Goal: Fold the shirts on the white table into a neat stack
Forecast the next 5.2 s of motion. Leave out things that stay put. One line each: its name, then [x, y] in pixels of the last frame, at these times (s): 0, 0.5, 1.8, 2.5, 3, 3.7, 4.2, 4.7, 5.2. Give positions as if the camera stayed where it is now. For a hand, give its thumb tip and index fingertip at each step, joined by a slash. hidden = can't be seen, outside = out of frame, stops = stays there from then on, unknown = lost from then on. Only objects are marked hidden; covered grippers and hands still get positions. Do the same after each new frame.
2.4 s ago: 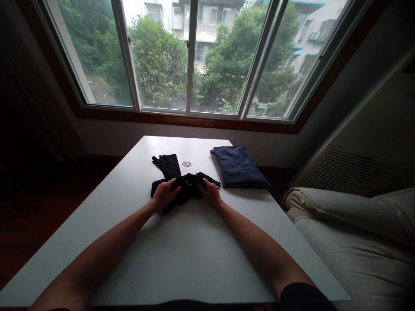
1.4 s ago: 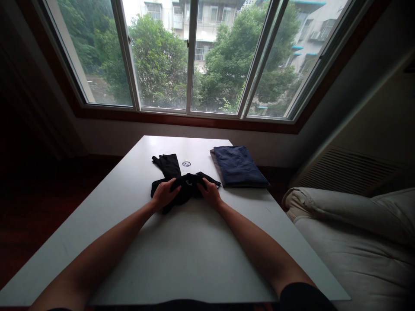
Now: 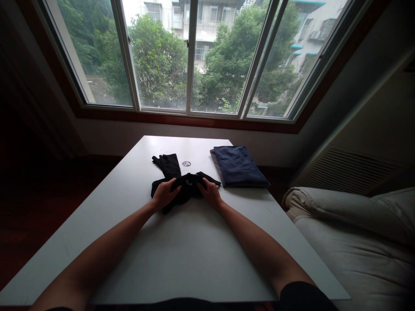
black polo shirt: [185, 187] [185, 186] [185, 186] [185, 186] [185, 186] [185, 186] [185, 186] [182, 185] [192, 171]
left hand: [180, 186]/[178, 188] [182, 190]/[180, 189] [184, 197]/[181, 197] [184, 197]/[181, 197] [184, 197]/[181, 197] [185, 197]/[181, 197] [184, 198]/[181, 197] [173, 173]/[175, 168] [168, 179]/[173, 176]
right hand: [198, 184]/[198, 183] [198, 184]/[198, 183] [195, 187]/[195, 185] [196, 187]/[196, 186] [195, 187]/[196, 186] [196, 187]/[196, 186] [196, 187]/[195, 185] [201, 181]/[201, 183] [215, 149]/[212, 149]

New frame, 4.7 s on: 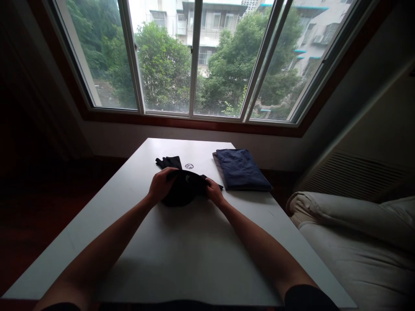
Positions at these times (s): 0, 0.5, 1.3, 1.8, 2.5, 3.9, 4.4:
black polo shirt: [184, 187] [194, 174] [189, 181] [183, 189] [176, 218] [169, 205] [172, 206]
right hand: [203, 185]/[203, 187] [217, 154]/[214, 153] unknown

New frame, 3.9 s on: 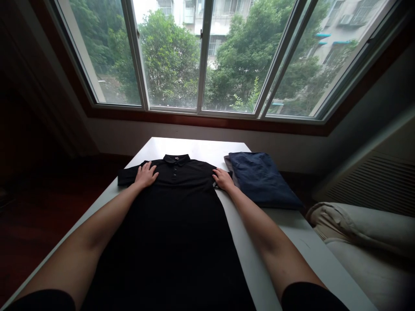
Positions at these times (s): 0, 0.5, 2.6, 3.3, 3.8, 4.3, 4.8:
black polo shirt: [174, 220] [177, 224] [164, 235] [165, 231] [169, 236] stops
left hand: [158, 173]/[156, 167] [162, 180]/[160, 175] outside/[237, 299] outside/[237, 297] outside [174, 196]/[175, 188] [151, 178]/[147, 174]
right hand: [213, 175]/[213, 170] [218, 177]/[216, 173] [211, 164]/[214, 165] [196, 176]/[200, 171] [194, 178]/[197, 173] [197, 177]/[201, 172] [199, 174]/[203, 169]

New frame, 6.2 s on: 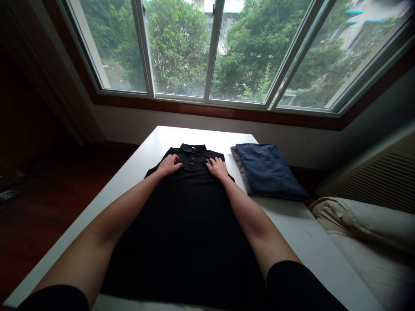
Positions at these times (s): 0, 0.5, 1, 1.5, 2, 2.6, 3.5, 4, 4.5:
black polo shirt: [188, 209] [191, 207] [191, 206] [189, 206] [192, 206] [182, 207] [178, 211] [178, 211] [172, 215]
left hand: [179, 164]/[177, 162] [177, 161]/[179, 155] [178, 157]/[172, 152] [242, 255]/[251, 247] [263, 295]/[264, 290] [212, 286]/[217, 282] [223, 308]/[239, 274] [161, 204]/[164, 189] [140, 223]/[151, 207]

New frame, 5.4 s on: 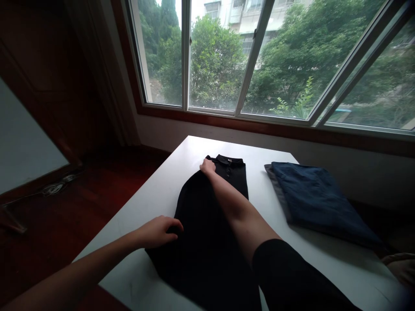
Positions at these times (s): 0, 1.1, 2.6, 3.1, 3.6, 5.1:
black polo shirt: [209, 225] [226, 226] [231, 230] [229, 225] stops
left hand: [177, 237]/[184, 232] [214, 276]/[224, 275] outside [238, 305]/[269, 306] outside/[270, 310] outside/[271, 303]
right hand: [201, 165]/[203, 164] [222, 165]/[223, 158] [219, 165]/[223, 165] [226, 159]/[225, 160] [218, 168]/[216, 163] [228, 188]/[225, 181]

